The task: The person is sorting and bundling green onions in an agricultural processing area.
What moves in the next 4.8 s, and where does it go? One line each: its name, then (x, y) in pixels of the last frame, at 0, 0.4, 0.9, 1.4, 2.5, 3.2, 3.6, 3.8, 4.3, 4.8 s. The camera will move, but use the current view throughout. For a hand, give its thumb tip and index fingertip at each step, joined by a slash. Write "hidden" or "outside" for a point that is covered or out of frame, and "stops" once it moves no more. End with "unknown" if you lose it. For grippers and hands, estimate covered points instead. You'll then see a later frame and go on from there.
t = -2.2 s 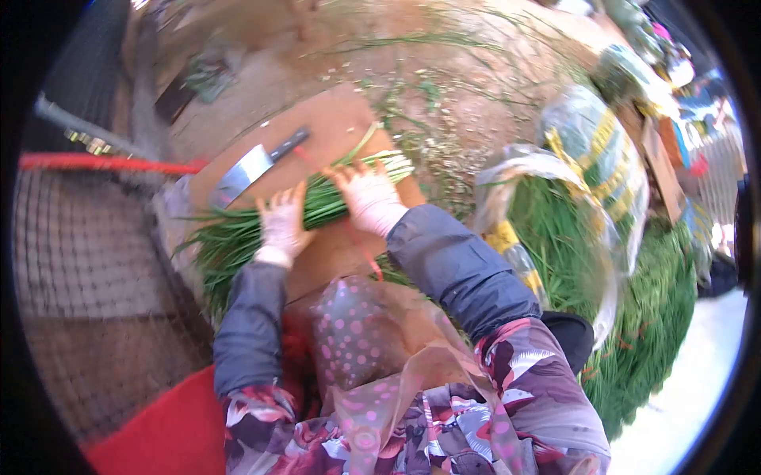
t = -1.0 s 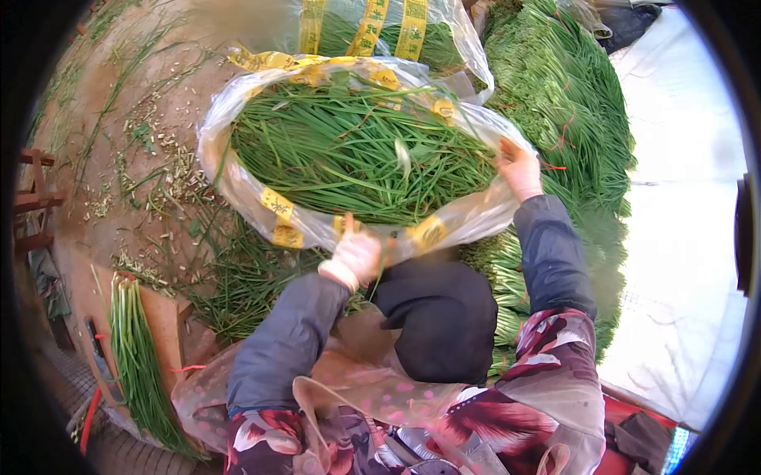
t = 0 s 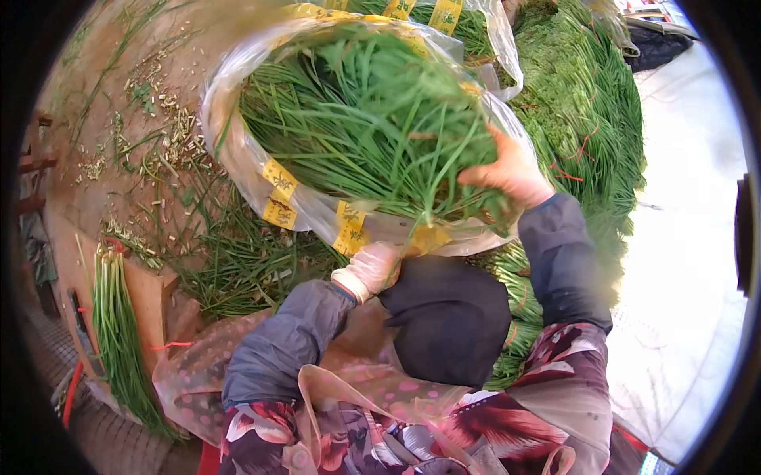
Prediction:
bunch of green onions: (422, 137) (438, 141) (433, 142) (438, 151) (166, 353) (165, 311) (197, 355) (228, 451) (234, 421) (247, 467)
left hand: (398, 262)/(412, 253) (403, 203)/(415, 186) (442, 186)/(415, 156) (410, 177)/(390, 159) (175, 415)/(152, 335) (263, 323)/(244, 301) (256, 358)/(240, 340) (226, 409)/(234, 390) (279, 455)/(284, 426) outside/(285, 464)
right hand: (474, 178)/(469, 131) (506, 157)/(479, 153) (504, 163)/(474, 157) (536, 181)/(502, 171) (315, 395)/(278, 300) (233, 411)/(181, 290) (236, 385)/(198, 357) (243, 452)/(216, 455) outside/(332, 463) (262, 459)/(195, 424)

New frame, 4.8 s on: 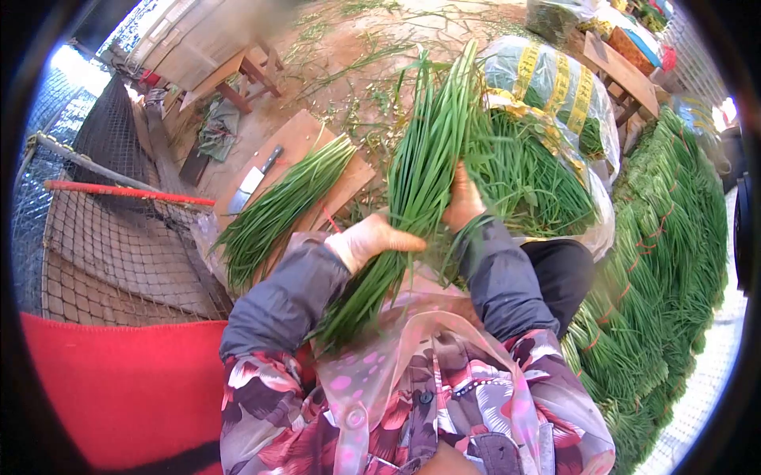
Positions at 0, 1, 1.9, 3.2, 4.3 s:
bunch of green onions: (419, 190) (377, 256) (366, 252) (357, 280) (334, 295)
left hand: (420, 248)/(425, 223) (347, 339)/(358, 303) (320, 305)/(320, 278) (304, 311)/(311, 284) (300, 312)/(310, 282)
right hand: (459, 156)/(420, 155) (543, 124)/(531, 123) (401, 206)/(393, 200) (413, 237)/(414, 228) (377, 243)/(378, 240)

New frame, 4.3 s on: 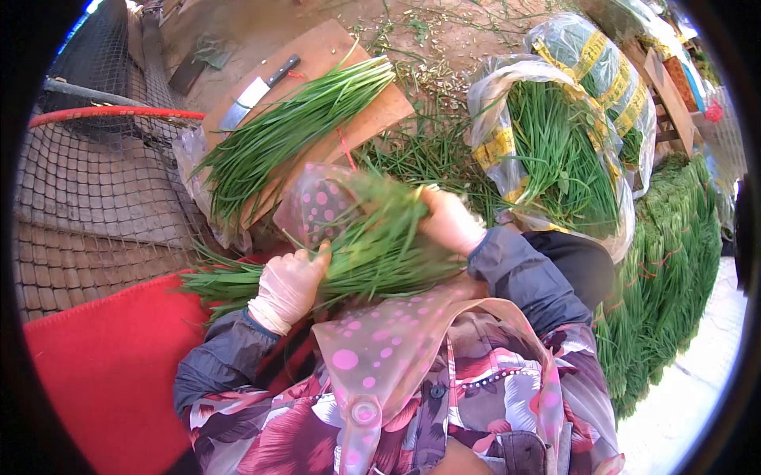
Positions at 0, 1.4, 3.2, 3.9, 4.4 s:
bunch of green onions: (351, 259) (380, 217) (391, 218) (381, 205) (391, 198)
left hand: (306, 275)/(322, 240) (345, 321)/(355, 281) (357, 310)/(364, 291) (355, 311)/(368, 278) (372, 309)/(379, 267)
right hand: (413, 203)/(413, 198) (542, 134)/(533, 124) (520, 171)/(523, 158) (495, 160)/(502, 155) (448, 184)/(442, 197)

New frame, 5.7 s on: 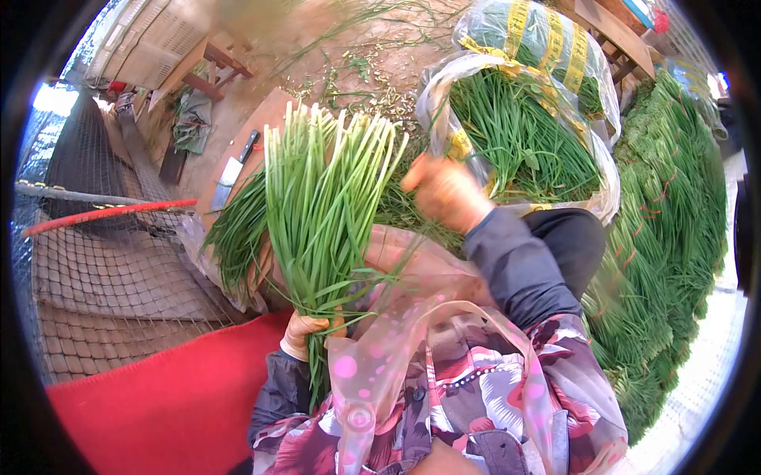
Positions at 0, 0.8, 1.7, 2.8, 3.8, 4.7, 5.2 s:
bunch of green onions: (323, 220) (305, 191) (308, 240) (342, 270) (346, 277) (361, 263) (354, 271)
left hand: (323, 322)/(332, 299) (319, 290)/(329, 278) (309, 335)/(309, 317) (315, 328)/(288, 285) (319, 332)/(299, 290) (327, 324)/(299, 293) (333, 320)/(307, 300)
right hand: (447, 146)/(445, 150) (346, 281)/(349, 277) (444, 195)/(444, 165) (385, 237)/(382, 230) (354, 259)/(363, 265) (400, 189)/(407, 184) (362, 236)/(369, 209)

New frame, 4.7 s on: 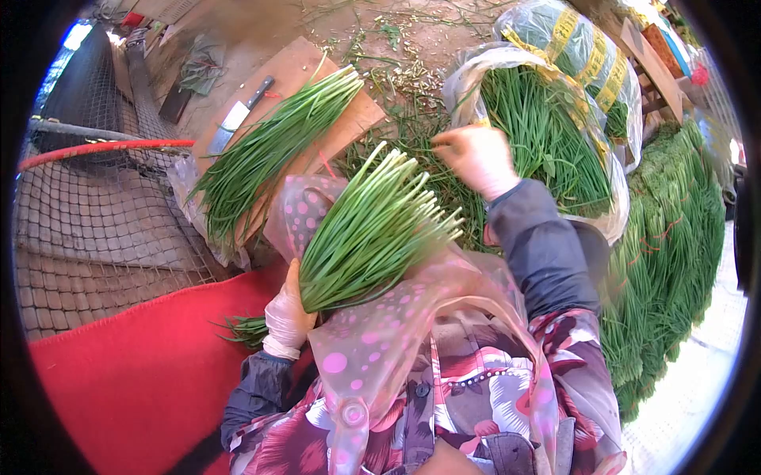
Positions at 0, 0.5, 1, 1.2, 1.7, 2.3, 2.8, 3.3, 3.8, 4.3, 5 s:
bunch of green onions: (363, 237) (352, 243) (361, 231) (360, 232) (356, 231) (363, 234) (365, 233) (359, 231) (363, 235) (357, 232) (336, 200)
left hand: (316, 297)/(292, 260) (323, 294)/(298, 268) (324, 293)/(295, 260) (327, 291)/(297, 258) (328, 290)/(299, 254) (324, 291)/(300, 255) (325, 287)/(300, 255) (329, 290)/(302, 254) (324, 289)/(305, 258) (319, 291)/(303, 257) (325, 328)/(335, 303)
right hand: (421, 167)/(429, 163) (371, 209)/(381, 181) (469, 135)/(466, 122) (383, 174)/(387, 170) (368, 178)/(369, 176) (398, 185)/(391, 165) (482, 75)/(477, 74) (409, 124)/(399, 121) (435, 100)/(425, 104) (475, 132)/(464, 136) (509, 149)/(497, 162)

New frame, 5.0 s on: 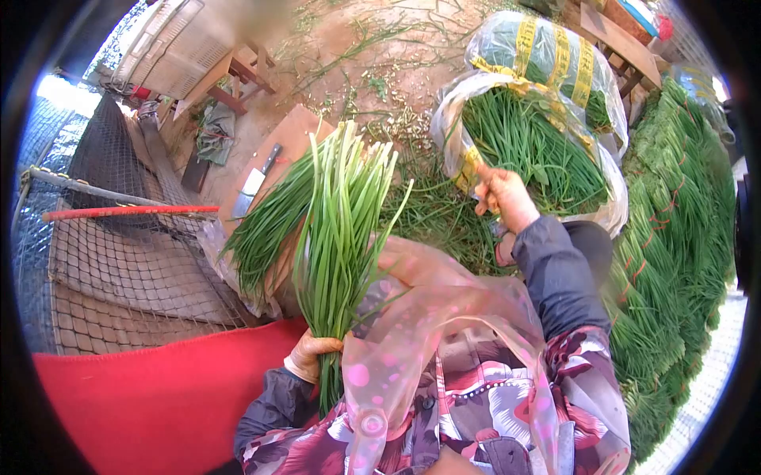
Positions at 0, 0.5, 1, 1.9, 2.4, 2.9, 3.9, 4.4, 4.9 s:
bunch of green onions: (341, 237) (365, 234) (339, 231) (424, 164) (409, 165) (390, 174) (396, 183) (401, 180) (408, 202)
left hand: (342, 344)/(350, 324) (356, 338)/(370, 318) (338, 329)/(353, 313) (423, 274)/(449, 258) (447, 255)/(445, 228) (407, 251)/(399, 230) (397, 249)/(382, 226) (397, 258)/(384, 236) (369, 292)/(368, 249)
right hand: (479, 167)/(473, 181) (395, 212)/(398, 229) (491, 168)/(495, 173) (454, 173)/(392, 167) (412, 177)/(405, 165) (437, 176)/(436, 173) (439, 92)/(453, 93) (482, 44)/(479, 27) (421, 110)/(427, 114)

